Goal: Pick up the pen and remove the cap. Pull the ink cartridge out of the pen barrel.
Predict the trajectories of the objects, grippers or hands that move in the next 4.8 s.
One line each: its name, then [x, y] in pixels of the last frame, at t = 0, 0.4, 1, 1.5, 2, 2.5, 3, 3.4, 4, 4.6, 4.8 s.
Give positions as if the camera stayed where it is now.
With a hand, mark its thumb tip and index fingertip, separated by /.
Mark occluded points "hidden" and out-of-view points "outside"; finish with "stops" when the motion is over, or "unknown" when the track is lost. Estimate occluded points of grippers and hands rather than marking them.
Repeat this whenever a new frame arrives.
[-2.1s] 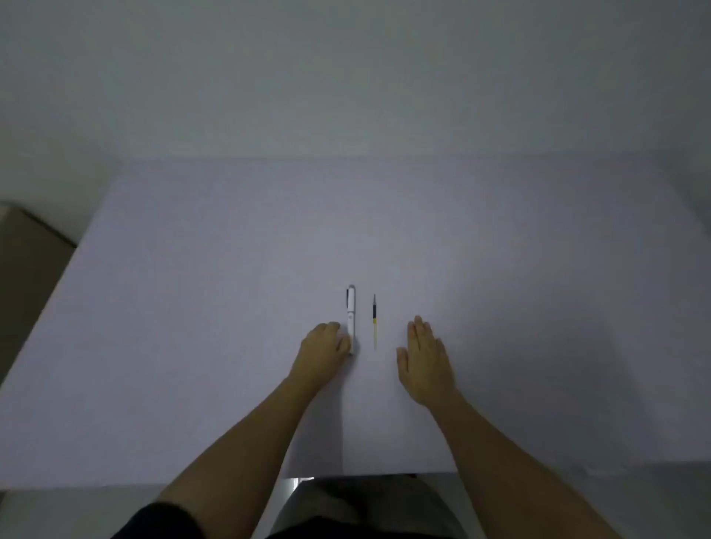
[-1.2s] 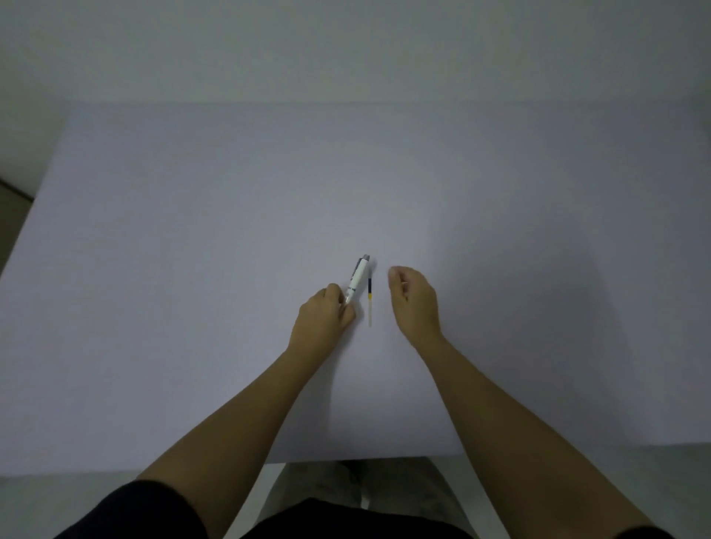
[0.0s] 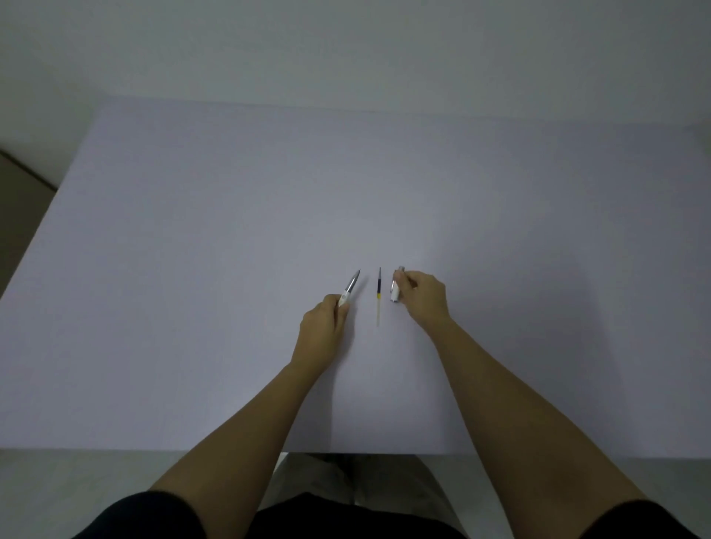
white pen barrel: [342, 301] [335, 288] [339, 291] [358, 287] [358, 286] [358, 291] [359, 287] [358, 284] [360, 285] [362, 295] [364, 293]
white pen cap with clip: [396, 287] [395, 301] stops
silver pen tip section: [353, 280] [346, 265] [350, 270] [371, 274] [374, 267] [374, 270] [373, 268] [372, 265] [376, 266] [384, 272] [383, 273]
left hand: [343, 301]/[343, 307] [338, 288]/[337, 293] [342, 290]/[341, 294] [356, 288]/[364, 297] [357, 286]/[364, 294] [358, 290]/[364, 299] [357, 288]/[364, 297] [358, 285]/[365, 293] [359, 286]/[364, 297] [364, 293]/[363, 309] [362, 294]/[361, 312]
right hand: [399, 272]/[400, 295] [396, 286]/[399, 285] [388, 266]/[387, 277] [372, 261]/[365, 277] [367, 264]/[356, 265] [367, 268]/[361, 274] [366, 266]/[357, 266] [365, 261]/[368, 256] [369, 262]/[362, 270] [377, 269]/[367, 271] [387, 265]/[371, 277]

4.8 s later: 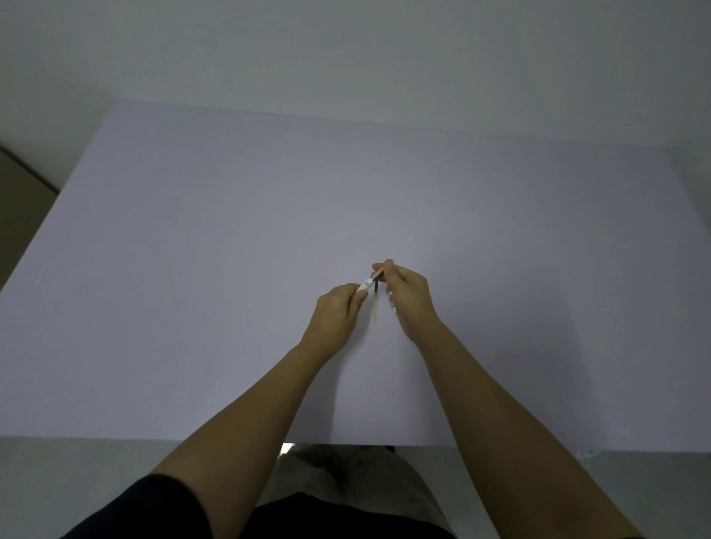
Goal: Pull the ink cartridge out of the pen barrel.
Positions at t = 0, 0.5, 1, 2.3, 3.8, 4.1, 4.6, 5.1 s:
white pen barrel: [363, 288] [366, 287] [366, 290] [365, 283] [359, 287] [355, 278] [345, 271] [346, 275]
silver pen tip section: [381, 270] [386, 271] [399, 260] [397, 257] [413, 216] [410, 276] [403, 290] [408, 289]
white ink cartridge with black tip: hidden hidden hidden hidden [379, 261] [376, 246] [365, 238] [364, 245]
left hand: [361, 289]/[359, 307] [364, 288]/[360, 308] [371, 295]/[372, 289] [366, 285]/[365, 282] [360, 291]/[360, 291] [360, 280]/[359, 280] [349, 273]/[349, 273] [349, 279]/[347, 278]
right hand: [385, 263]/[370, 274] [379, 266]/[373, 277] [393, 254]/[385, 259] [389, 250]/[383, 260] [409, 216]/[407, 206] [403, 282]/[411, 279] [399, 294]/[407, 293] [376, 248]/[368, 252]

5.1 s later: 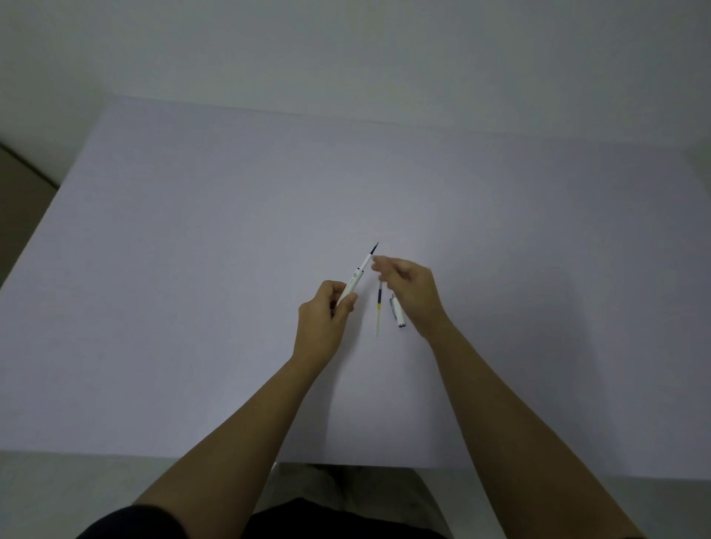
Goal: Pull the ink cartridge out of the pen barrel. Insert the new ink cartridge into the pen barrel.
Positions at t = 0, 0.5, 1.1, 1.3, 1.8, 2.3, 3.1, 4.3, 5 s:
white pen barrel: [348, 289] [348, 308] [319, 288] [316, 287] [322, 284] [341, 288] [371, 295] [367, 279] [358, 281]
silver pen tip section: [413, 302] [419, 301] [419, 301] [419, 301] [419, 301] [419, 301] [419, 301] [419, 301] [419, 274]
white ink cartridge with black tip: [368, 259] [384, 253] [365, 300] stops
clear ink cartridge with black and yellow bands: [379, 306] [379, 306] [379, 306] [379, 306] [381, 302] [384, 272] [421, 257] [394, 254] [384, 257]
left hand: [352, 293]/[349, 292] [345, 314]/[341, 317] [322, 290]/[320, 295] [320, 289]/[317, 292] [326, 286]/[324, 289] [343, 292]/[340, 295] [372, 298]/[372, 303] [372, 282]/[370, 278] [361, 284]/[361, 285]
right hand: [380, 262]/[372, 265] [394, 232]/[392, 232] [365, 279]/[371, 280] [368, 276]/[373, 280] [387, 278]/[384, 274] [402, 247]/[399, 242] [442, 230]/[452, 222] [403, 248]/[407, 241] [418, 273]/[416, 275]

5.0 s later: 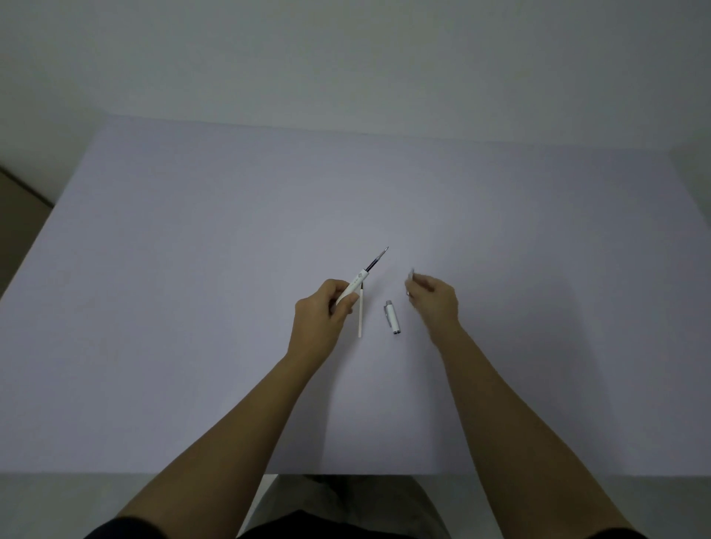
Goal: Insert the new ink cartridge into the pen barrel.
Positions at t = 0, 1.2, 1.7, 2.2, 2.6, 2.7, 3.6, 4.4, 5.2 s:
silver pen tip section: [410, 280] [382, 262] [380, 267] [385, 272] stops
right hand: [410, 279]/[408, 282] [379, 266]/[377, 260] [381, 262]/[372, 269] [385, 263]/[377, 272] [383, 261]/[381, 275] [382, 262]/[380, 276] [382, 267]/[372, 268] [380, 267]/[377, 271] [387, 265]/[379, 269]

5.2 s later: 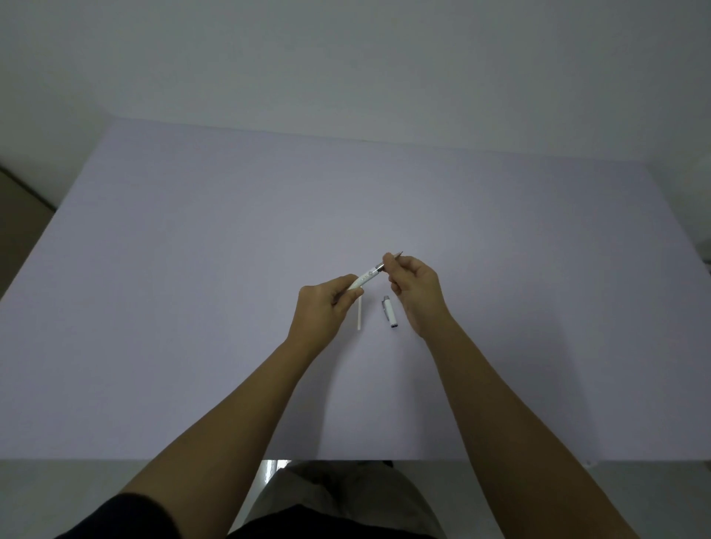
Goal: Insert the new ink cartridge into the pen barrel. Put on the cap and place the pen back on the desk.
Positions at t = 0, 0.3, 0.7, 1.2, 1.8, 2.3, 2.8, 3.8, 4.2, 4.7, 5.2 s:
white pen barrel: [358, 283] [359, 285] [359, 285] [361, 284] [361, 281] [360, 275] [354, 267] [352, 289] [352, 285] [347, 288] [341, 309]
white pen cap with clip: [390, 311] [390, 311] [390, 311] [390, 311] [390, 311] [390, 311] [390, 311] [408, 260] [386, 264] [377, 267] [353, 284]
silver pen tip section: [389, 262] [391, 264] [390, 265] [392, 263] [391, 260] [389, 252] [381, 244] [379, 273] hidden hidden hidden
left hand: [357, 286]/[358, 283] [359, 288]/[360, 286] [359, 288]/[361, 287] [361, 286]/[363, 284] [360, 283]/[361, 281] [361, 277]/[362, 273] [355, 272]/[352, 272] [350, 292]/[345, 296] [350, 290]/[347, 288] [346, 293]/[343, 291] [341, 312]/[333, 327]
right hand: [386, 257]/[379, 262] [388, 257]/[379, 263] [390, 259]/[381, 259] [387, 259]/[382, 265] [386, 257]/[379, 263] [390, 247]/[379, 243] [390, 246]/[374, 251] [404, 254]/[405, 254] [383, 258]/[382, 259] [379, 259]/[368, 267] [377, 283]/[372, 299]

